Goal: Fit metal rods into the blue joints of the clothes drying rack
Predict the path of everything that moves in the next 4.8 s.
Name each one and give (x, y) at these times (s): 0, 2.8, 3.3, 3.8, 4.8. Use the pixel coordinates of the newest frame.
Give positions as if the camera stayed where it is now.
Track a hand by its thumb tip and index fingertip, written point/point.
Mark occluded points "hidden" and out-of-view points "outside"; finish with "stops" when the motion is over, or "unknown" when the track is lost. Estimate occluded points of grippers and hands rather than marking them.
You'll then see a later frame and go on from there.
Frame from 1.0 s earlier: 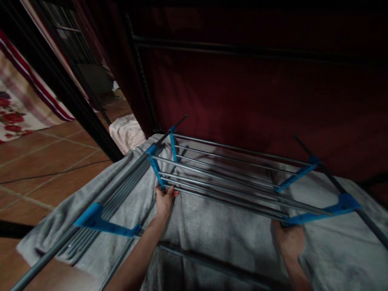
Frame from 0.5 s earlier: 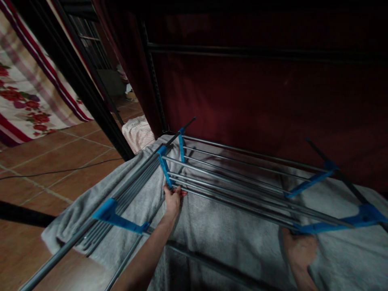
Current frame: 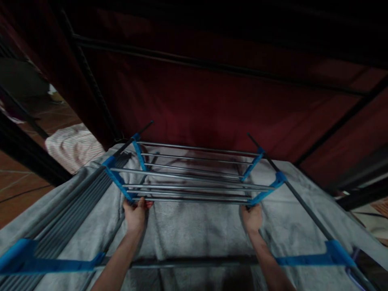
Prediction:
left hand: (146, 198)/(134, 195) (231, 202)/(231, 199) (254, 202)/(257, 195) (255, 201)/(258, 196) (256, 199)/(257, 196)
right hand: (245, 206)/(249, 207) (254, 199)/(254, 196) stops

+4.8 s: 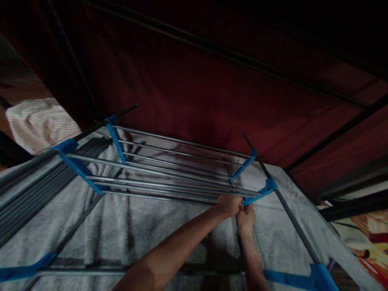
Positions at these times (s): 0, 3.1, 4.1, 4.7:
gray metal rod: (175, 199) (156, 202) stops
left hand: (242, 204)/(244, 200) (163, 200)/(168, 198) (161, 201)/(165, 199) (162, 201)/(165, 199)

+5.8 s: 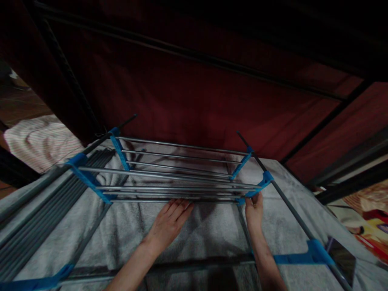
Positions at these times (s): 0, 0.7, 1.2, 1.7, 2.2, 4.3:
metal drying rack with blue joints: (179, 186) (172, 184) (171, 185) (171, 184) (170, 184) (178, 182)
gray metal rod: (175, 178) (175, 175) (174, 174) (174, 175) (173, 175) (193, 180)
left hand: (178, 215)/(193, 206) (207, 181)/(214, 178) (208, 181)/(215, 178) (206, 181)/(214, 178) (206, 181)/(214, 177) (210, 185)/(213, 180)
right hand: (246, 197)/(250, 188) (257, 181)/(261, 178) (258, 180)/(260, 180) unknown

